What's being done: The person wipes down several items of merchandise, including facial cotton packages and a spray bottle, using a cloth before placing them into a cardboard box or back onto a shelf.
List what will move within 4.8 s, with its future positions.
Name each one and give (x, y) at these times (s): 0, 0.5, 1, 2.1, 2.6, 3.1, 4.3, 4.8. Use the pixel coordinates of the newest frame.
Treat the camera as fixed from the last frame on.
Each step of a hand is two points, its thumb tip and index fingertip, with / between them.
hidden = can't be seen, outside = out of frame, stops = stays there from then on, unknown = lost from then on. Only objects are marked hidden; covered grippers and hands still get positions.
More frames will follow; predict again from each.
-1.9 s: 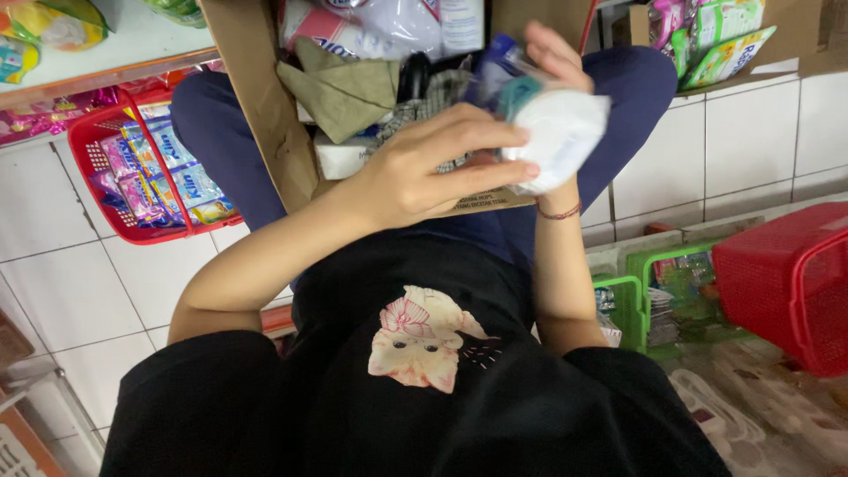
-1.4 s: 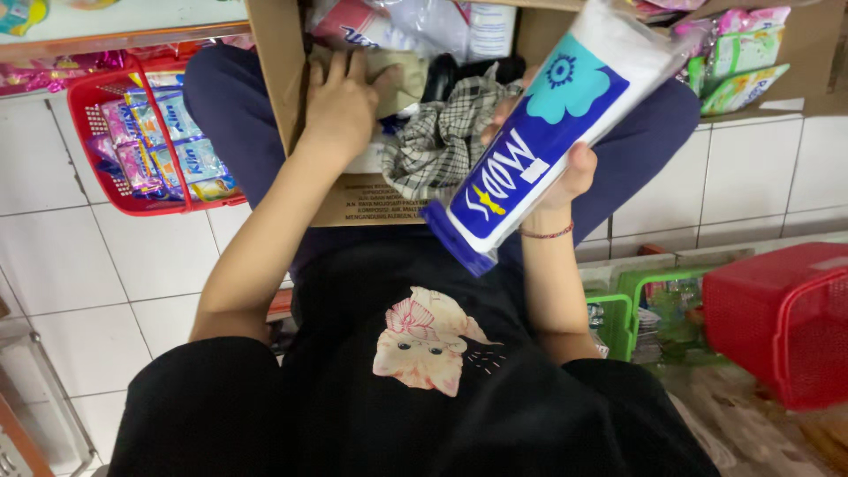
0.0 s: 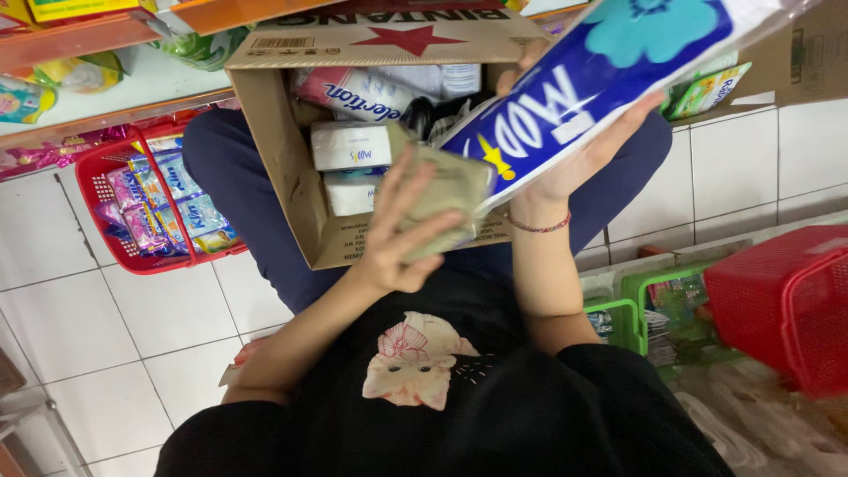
long Modis round facial cotton pack: (590, 86) (479, 100) (509, 57) (449, 131) (583, 128) (616, 147) (471, 30) (606, 105)
olive green cloth: (444, 196) (402, 169) (501, 150) (394, 32) (399, 109) (350, 123) stops
black and white checkered cloth: (436, 135) (436, 135) (436, 135) (436, 135) (436, 135) (474, 163) (476, 125) (429, 183)
left hand: (442, 256)/(454, 216) (447, 219)/(395, 181) (510, 227)/(541, 168) (422, 33)/(418, 22) (418, 154)/(414, 114) (432, 230)/(481, 164) (505, 210)/(492, 166) (413, 175)/(404, 145)
right hand: (661, 102)/(576, 47) (555, 90)/(549, 24) (553, 109)/(502, 74) (489, 145)/(446, 113) (640, 111)/(572, 77) (682, 131)/(612, 97) (467, 170)/(478, 119) (628, 175)/(578, 74)

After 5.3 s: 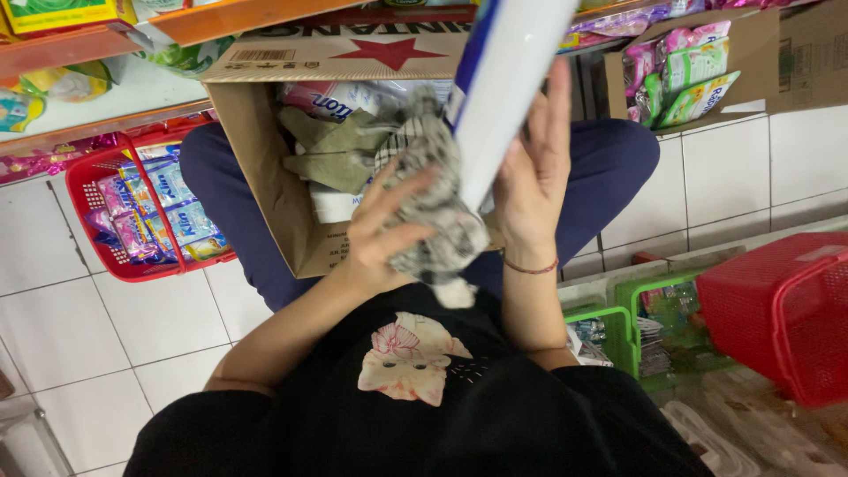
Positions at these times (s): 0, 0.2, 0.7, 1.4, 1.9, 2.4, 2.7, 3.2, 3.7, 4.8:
long Modis round facial cotton pack: (506, 80) (499, 86) (453, 254) (444, 197) (617, 151) (580, 146) (571, 147) (568, 155) (557, 148) (565, 105)
black and white checkered cloth: (435, 205) (436, 198) (420, 153) (352, 90) (405, 118) (431, 173) stops
black barcode scanner: (461, 107) (461, 107) (461, 107) (461, 107) (461, 107) (487, 91) (488, 96) (473, 70) (470, 124) (526, 197)
left hand: (454, 255)/(441, 228) (472, 267)/(469, 261) (445, 192)/(443, 175) (338, 85)/(307, 44) (459, 227)/(473, 164) (432, 136)/(452, 129) (443, 128)/(465, 130) (432, 115)/(435, 115) (410, 160)/(438, 110) (501, 279)/(497, 216)
right hand: (515, 150)/(553, 72) (533, 135)/(505, 94) (484, 169)/(443, 148) (482, 203)/(449, 177) (651, 189)/(588, 109) (600, 165)/(554, 127) (591, 166)/(548, 129) (595, 164)/(545, 133) (568, 176)/(539, 126) (496, 180)/(516, 130)

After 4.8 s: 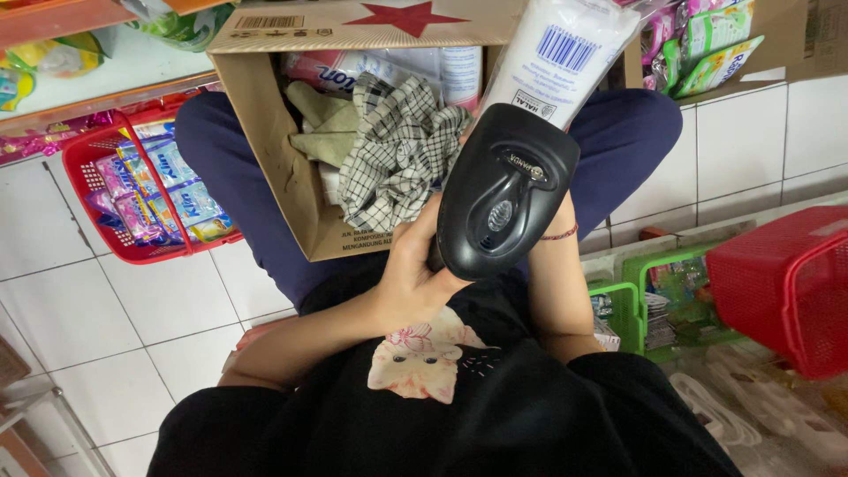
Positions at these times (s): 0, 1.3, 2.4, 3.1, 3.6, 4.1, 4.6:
long Modis round facial cotton pack: (556, 66) (531, 86) (385, 130) outside hidden hidden hidden
black barcode scanner: (504, 192) (398, 98) hidden (365, 20) stops
left hand: (485, 269)/(480, 198) (393, 150)/(371, 109) unknown
right hand: (482, 154)/(503, 96) (497, 153)/(566, 81) (397, 201)/(370, 67) outside outside unknown

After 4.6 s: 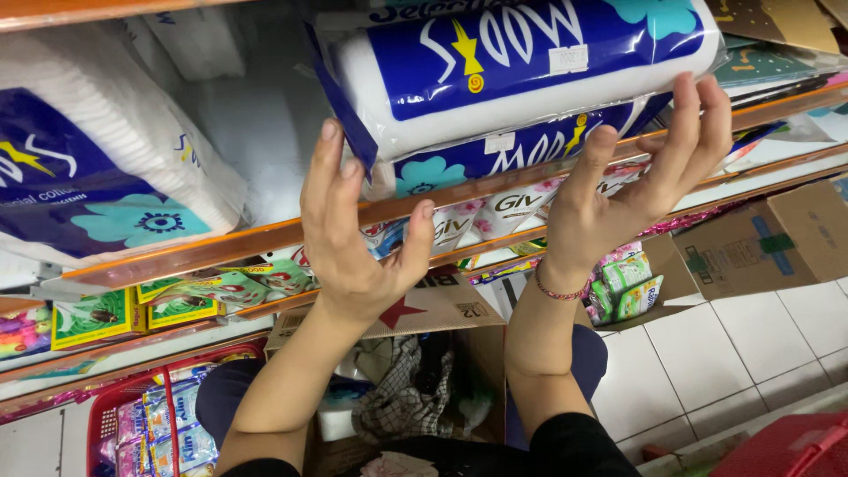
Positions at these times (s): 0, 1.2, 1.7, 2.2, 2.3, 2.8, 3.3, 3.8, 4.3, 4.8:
olive green cloth: hidden hidden hidden hidden (413, 293) (431, 295) (420, 293) (430, 293) (424, 289) (448, 281)
black and white checkered cloth: (404, 395) (404, 395) (404, 395) (404, 395) (404, 395) (404, 395) (456, 294) (456, 295) (474, 302) (475, 302)
white rectangular facial cotton pack: hidden hidden (373, 276) (386, 285) (390, 284) (405, 288) (404, 286) (416, 274) (433, 268) (422, 260)
left hand: (421, 197)/(350, 162) (425, 321)/(429, 301) (457, 319)/(456, 270) (420, 317)/(417, 288) (417, 314)/(420, 287) (410, 312)/(428, 287) (402, 314)/(409, 290) (407, 315)/(417, 290) (396, 311)/(403, 286) (428, 312)/(435, 285)
right hand: (606, 119)/(685, 82) (579, 252)/(597, 229) (519, 286)/(524, 273) (484, 280)/(480, 267) (471, 276)/(465, 262) (470, 267)/(465, 255) (471, 281)/(464, 276) (461, 319)/(466, 281) (508, 320)/(487, 302) (516, 350)/(499, 305)

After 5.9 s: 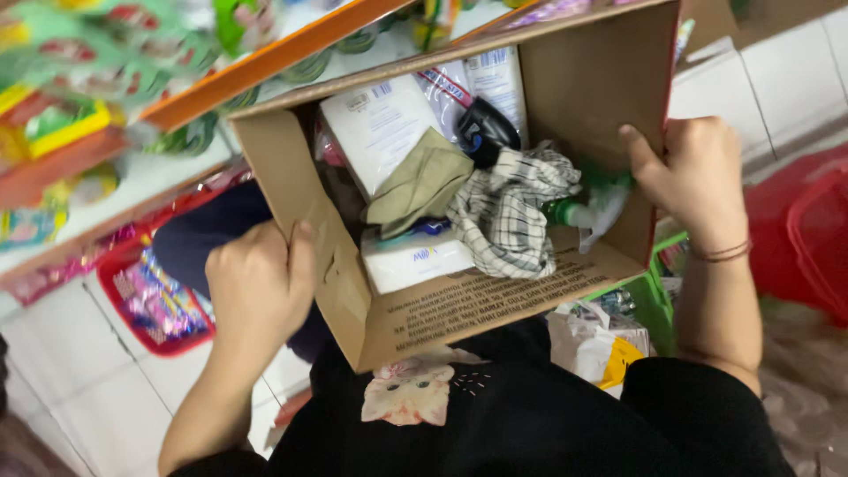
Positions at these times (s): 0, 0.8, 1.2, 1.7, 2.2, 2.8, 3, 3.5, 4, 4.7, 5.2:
olive green cloth: (417, 183) (449, 228) (440, 229) (437, 223) (445, 231) (451, 236) hidden hidden hidden hidden hidden
black and white checkered cloth: (510, 209) (533, 186) (524, 199) (519, 216) (518, 232) (511, 247) (515, 245) (535, 245) (554, 260) (649, 166) (725, 83)
Bintang cardboard box: (464, 192) (510, 184) (504, 201) (499, 220) (497, 234) (486, 241) (479, 243) (493, 242) (513, 257) (574, 180) (633, 128)
green spray bottle: (576, 209) (595, 212) (574, 242) (559, 266) (564, 267) (560, 270) (553, 268) (566, 263) (583, 256) (633, 180) (643, 141)
white rectangular facial cotton pack: (382, 126) (444, 143) (442, 154) (440, 163) (438, 181) (430, 196) (437, 195) (453, 187) (471, 193) (515, 142) (562, 115)
left hand: (305, 224)/(289, 252) (360, 245)/(344, 264) (363, 219)/(344, 243) (363, 196)/(345, 215) (376, 195)/(362, 211) (379, 202)/(370, 219) (379, 198)/(369, 210) (387, 189)/(375, 205) (404, 188)/(391, 200) (428, 190)/(420, 203) (462, 187)/(457, 205)
right hand: (622, 138)/(648, 149) (632, 185)/(655, 214) (621, 211)/(636, 232) (615, 231)/(623, 253) (619, 213)/(631, 240) (619, 213)/(630, 235) (611, 221)/(617, 231) (626, 218)/(632, 242) (640, 213)/(645, 234) (666, 120)/(681, 129) (652, 80)/(667, 93)

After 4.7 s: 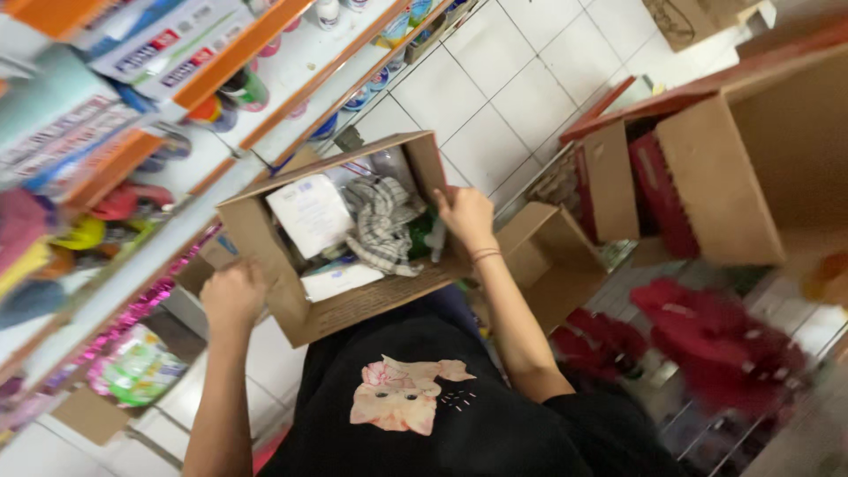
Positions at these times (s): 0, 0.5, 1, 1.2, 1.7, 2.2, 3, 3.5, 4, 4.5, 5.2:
black and white checkered cloth: (382, 225) (429, 169) (449, 158) (452, 157) (452, 157) (452, 157) hidden hidden hidden hidden hidden
Bintang cardboard box: (344, 238) (367, 223) (374, 202) (380, 192) (377, 193) (372, 244) stops
green spray bottle: (424, 236) (429, 208) (434, 197) (436, 190) (437, 188) (432, 153) (643, 123) (713, 118) (783, 83) (796, 48) (415, 222)
white rectangular facial cotton pack: (310, 215) (350, 193) (374, 179) (373, 170) (373, 170) (373, 170) hidden hidden hidden hidden hidden
left hand: (257, 262)/(251, 274) (293, 255)/(291, 272) (300, 234)/(292, 235) (358, 199)/(352, 184) (436, 193)/(429, 173) (409, 162)/(410, 147) (580, 104)/(534, 51) (674, 104)/(602, 48) (768, 75)/(662, 24) (776, 64)/outside (182, 364)/(184, 66)
right hand: (436, 192)/(449, 198) (426, 165)/(439, 173) (427, 151)/(437, 161) (429, 149)/(441, 158) (427, 155)/(439, 161) (440, 144)/(433, 150) (670, 134)/(586, 74) (737, 46)/(647, 42) (759, 6)/(666, 6) outside outside

